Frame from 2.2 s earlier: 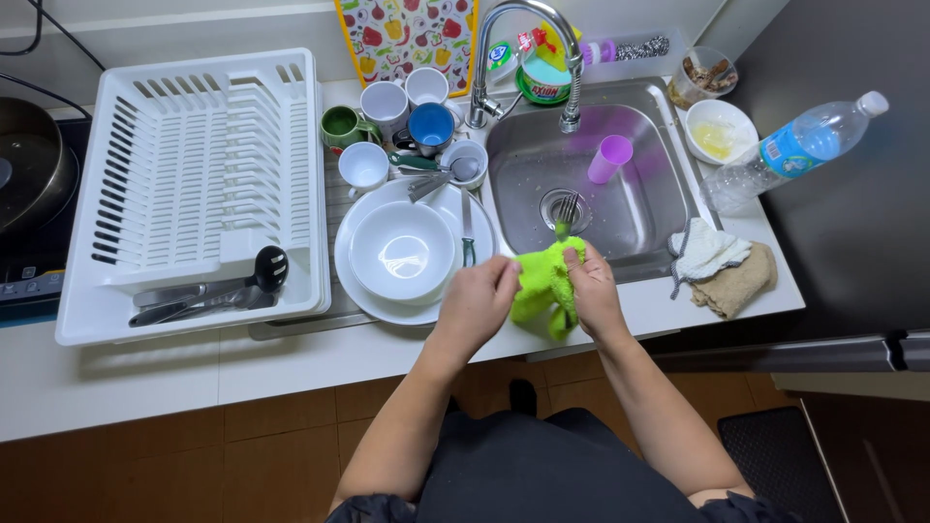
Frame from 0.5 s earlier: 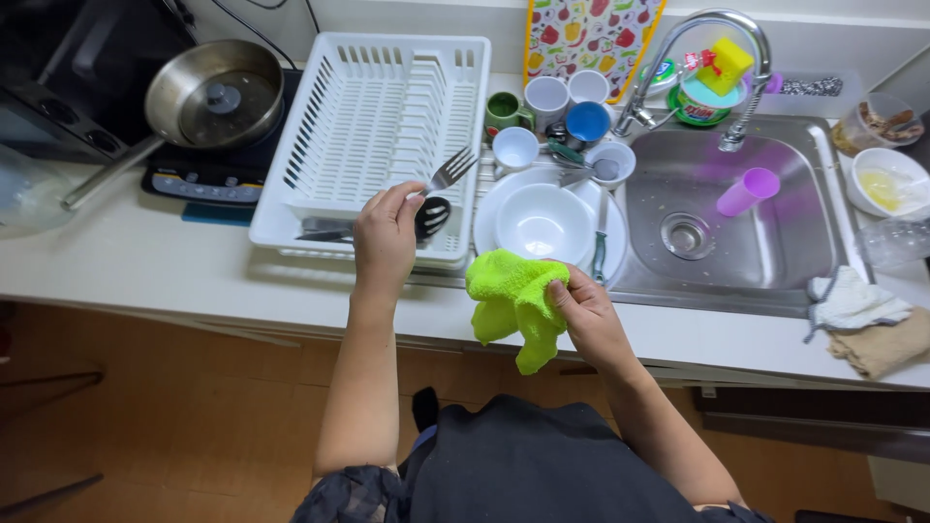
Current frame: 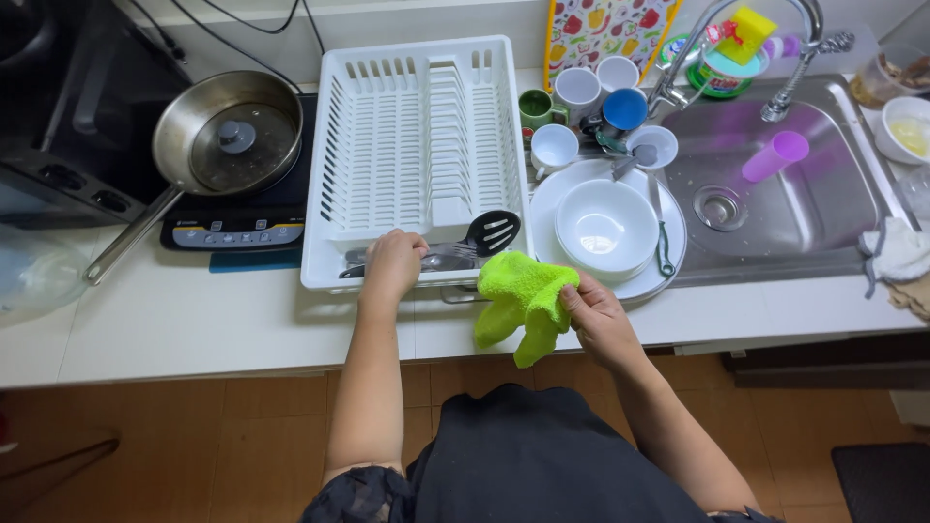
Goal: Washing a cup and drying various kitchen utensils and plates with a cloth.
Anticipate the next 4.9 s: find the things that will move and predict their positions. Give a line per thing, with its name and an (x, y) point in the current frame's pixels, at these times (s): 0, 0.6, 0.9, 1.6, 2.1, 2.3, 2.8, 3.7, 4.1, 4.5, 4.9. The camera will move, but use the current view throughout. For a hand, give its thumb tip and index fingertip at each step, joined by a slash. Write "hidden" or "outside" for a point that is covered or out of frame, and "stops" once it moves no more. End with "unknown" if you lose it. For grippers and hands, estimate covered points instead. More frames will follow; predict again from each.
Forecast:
lime green cloth: (523, 301) (592, 319) (696, 310) (797, 272) (801, 258) (797, 251) (819, 262) (761, 288) (764, 315) (742, 350) (654, 354)
metal fork: (433, 261) (451, 260) (460, 259) stops
metal spoon: (631, 163) (631, 163) (631, 163) (637, 159) (677, 129) (755, 218) (770, 233) (761, 275) (731, 313) (716, 330) (700, 308)
left hand: (423, 247)/(424, 250) (535, 231)/(533, 228) (635, 213)/(629, 211) (643, 171)/(638, 167) (676, 171)/(673, 179) (758, 272)/(760, 265) (779, 285)/(771, 278) (762, 325)/(765, 331) (718, 340)/(718, 340) (701, 353)/(690, 352) (681, 376)/(676, 377)
right hand: (567, 286)/(544, 273) (651, 281)/(623, 270) (768, 270)/(734, 258) (862, 231)/(827, 219) (838, 229)/(823, 213) (834, 229)/(832, 211) (867, 248)/(876, 215) (785, 272)/(791, 250) (779, 294)/(787, 271) (776, 327)/(752, 303) (703, 339)/(677, 326)

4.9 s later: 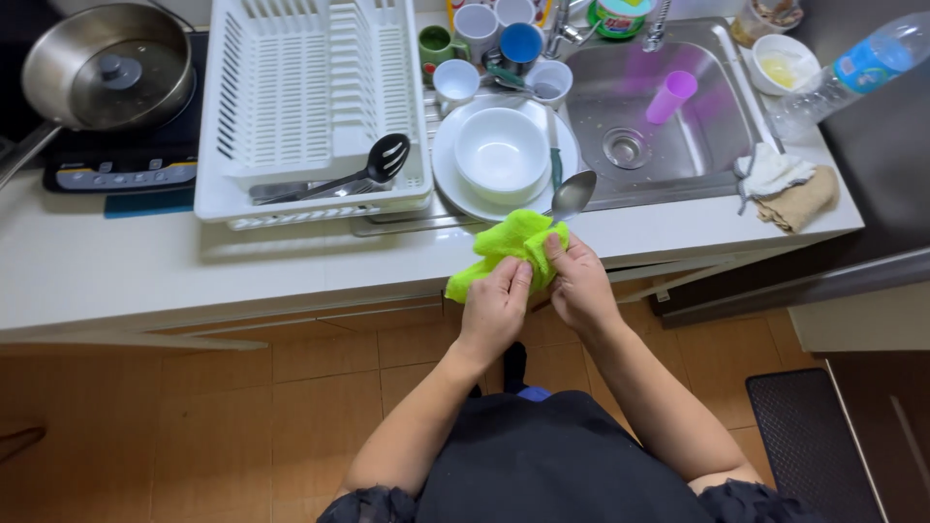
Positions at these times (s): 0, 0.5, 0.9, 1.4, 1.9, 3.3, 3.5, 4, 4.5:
lime green cloth: (509, 251) (462, 294) (440, 255) (448, 240) (467, 233) (665, 180) (667, 160) (637, 98) (635, 132)
metal spoon: (558, 212) (446, 227) (295, 155) (362, 170) (347, 178) stops
white bowl: (501, 151) (501, 151) (501, 151) (501, 151) (501, 151) (512, 123) (546, 105) (598, 105) (619, 109)
left hand: (527, 264)/(528, 270) (451, 237)/(446, 233) (294, 156)/(313, 161) (355, 157)/(355, 160) (460, 151)/(453, 144) (477, 109)/(466, 97) (505, 111)/(509, 85) (572, 109)/(562, 82) (589, 89)/(586, 71)
right hand: (553, 234)/(532, 226) (463, 255)/(456, 243) (444, 237)/(433, 228) (465, 207)/(447, 204) (496, 209)/(483, 203) (704, 138)/(678, 137) (718, 118)/(697, 109) (623, 110)/(630, 83) (586, 177)/(586, 133)

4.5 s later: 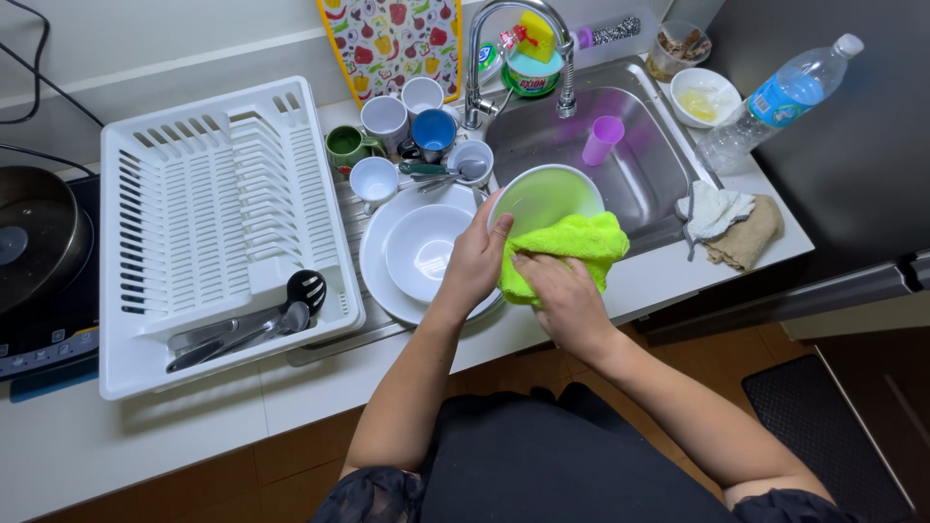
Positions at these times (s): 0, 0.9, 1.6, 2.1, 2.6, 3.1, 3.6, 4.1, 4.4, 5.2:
lime green cloth: (567, 250) (639, 258) (670, 225) (642, 260) (638, 252) (590, 271) (570, 268) (447, 316) (508, 323) (313, 353)
white bowl: (546, 222) (602, 213) (600, 256) (592, 274) (575, 249) (523, 258) (500, 291) (434, 329) (450, 306) (189, 340)
left hand: (510, 214)/(505, 188) (577, 227)/(555, 182) (563, 274)/(572, 234) (556, 284)/(559, 237) (541, 256)/(525, 224) (476, 254)/(460, 211) (432, 282)/(447, 286) (423, 319)/(434, 302) (456, 383)/(456, 376) (148, 403)/(164, 381)
right hand: (526, 300)/(516, 259) (608, 301)/(606, 255) (662, 221)/(668, 192) (618, 229)/(620, 197) (551, 278)/(550, 248) (542, 321)/(522, 296) (546, 256)/(551, 209) (447, 325)/(431, 286) (530, 269)/(497, 227) (320, 322)/(312, 291)

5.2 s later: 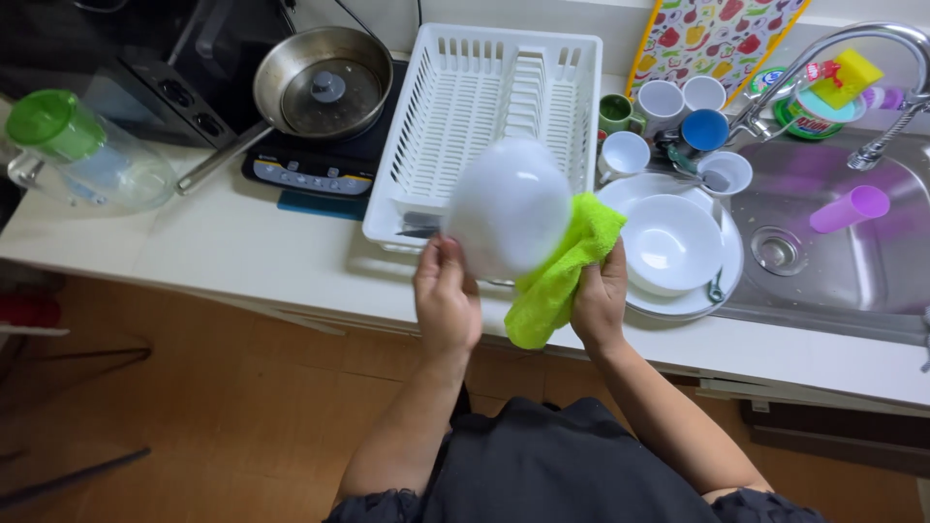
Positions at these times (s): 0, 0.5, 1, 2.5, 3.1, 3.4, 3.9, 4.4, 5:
lime green cloth: (564, 272) (513, 250) (521, 257) (844, 340) (874, 348) (826, 310) (700, 304) (765, 273) (715, 287)
white bowl: (507, 209) (453, 150) (458, 163) stops
white bowl: (671, 244) (671, 244) (671, 244) (682, 250) (705, 239) (755, 237) (740, 234) (727, 230) (702, 229)
left hand: (449, 244)/(465, 233) (430, 151)/(433, 138) (444, 162)/(429, 145) (638, 235)/(624, 218) (667, 250)/(656, 215) (718, 248)/(709, 213) (696, 228)/(690, 200) (676, 227)/(673, 203) (649, 236)/(650, 193)
right hand: (587, 248)/(591, 218) (555, 225)/(556, 202) (564, 234)/(563, 212) (909, 319)/(904, 288) outside (869, 266)/(869, 248) (723, 310)/(710, 266) (680, 297)/(687, 252) (696, 308)/(674, 267)

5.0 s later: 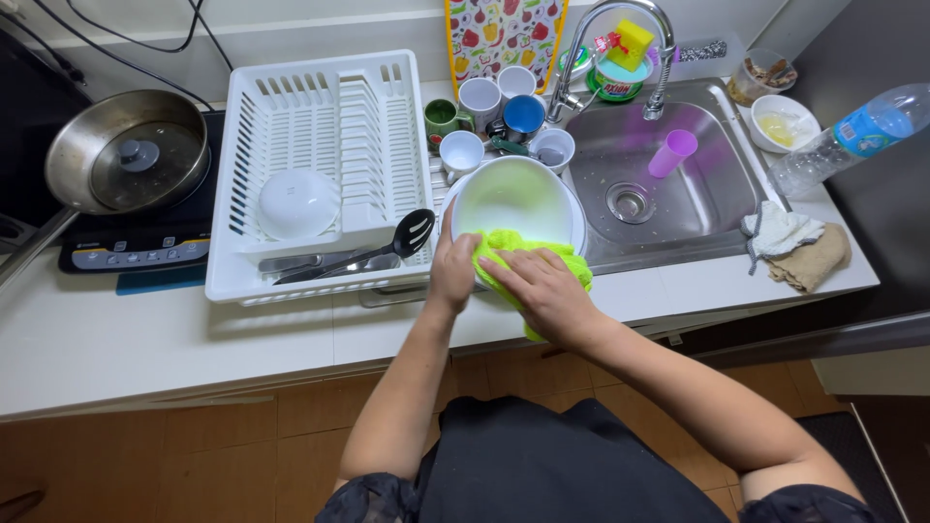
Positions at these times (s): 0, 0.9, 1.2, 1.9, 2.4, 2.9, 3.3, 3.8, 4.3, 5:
lime green cloth: (526, 267) (528, 271) (542, 288) (532, 250) (541, 275) (586, 287) (651, 270) (586, 200) (455, 215) (339, 236)
white bowl: (511, 215) (521, 208) (507, 235) (524, 247) (527, 245) (546, 236) (576, 251) (540, 225) (393, 196) (271, 202)
left hand: (470, 234)/(461, 194) (482, 230)/(476, 204) (468, 241)/(472, 210) (481, 263)/(482, 214) (485, 255)/(488, 212) (532, 238)/(509, 192) (524, 220)/(526, 221) (512, 218)/(526, 215) (346, 238)/(358, 230) (250, 222)/(253, 208)
right hand: (521, 291)/(484, 260) (514, 280)/(495, 244) (523, 299)/(502, 278) (515, 267)/(473, 233) (500, 326)/(493, 247) (558, 286)/(545, 243) (622, 271)/(602, 230) (570, 231)/(566, 193) (445, 203)/(440, 162) (335, 195)/(334, 172)

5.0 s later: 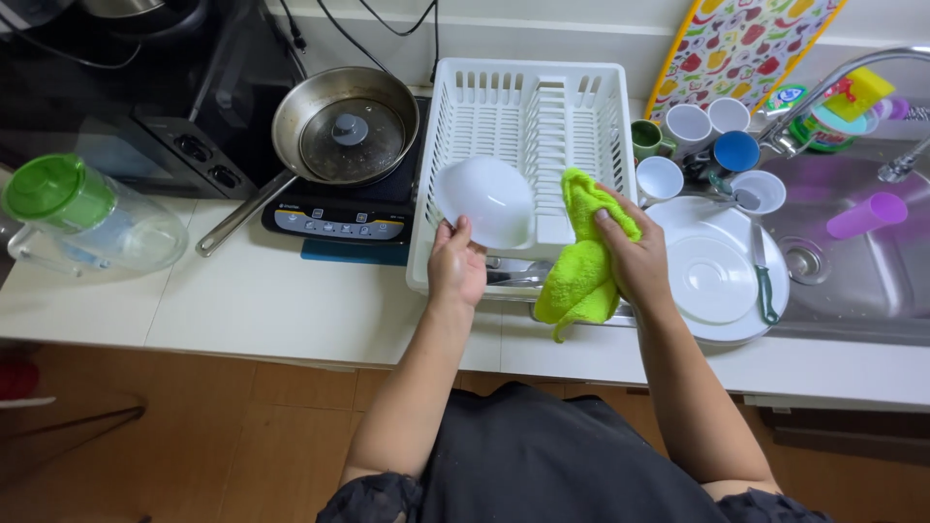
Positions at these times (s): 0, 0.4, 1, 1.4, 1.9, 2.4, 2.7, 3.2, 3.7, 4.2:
lime green cloth: (584, 256) (567, 261) (553, 268) (569, 272) (713, 297) (857, 369) (885, 390) (886, 346) (771, 311) (776, 299)
white bowl: (484, 202) (468, 189) (471, 205) stops
small white saucer: (711, 278) (711, 278) (711, 278) (711, 278) (711, 278) (711, 278) (687, 267) (749, 285) (725, 271) (713, 273)
left hand: (464, 219)/(464, 204) (451, 205)/(447, 193) (462, 213)/(466, 210) (451, 197)/(455, 209) (643, 241)/(657, 241) (703, 277)/(678, 237) (683, 267)/(659, 235) (746, 274)/(732, 252) (718, 253)/(708, 233) (688, 240)/(694, 233)
right hand: (597, 215)/(592, 190) (586, 217)/(582, 194) (572, 228)/(568, 208) (592, 232)/(587, 209) (770, 260)/(755, 235) (919, 333)/(893, 309) outside/(902, 324) (908, 322)/(909, 292) (765, 295)/(766, 264) (705, 331)/(722, 272)

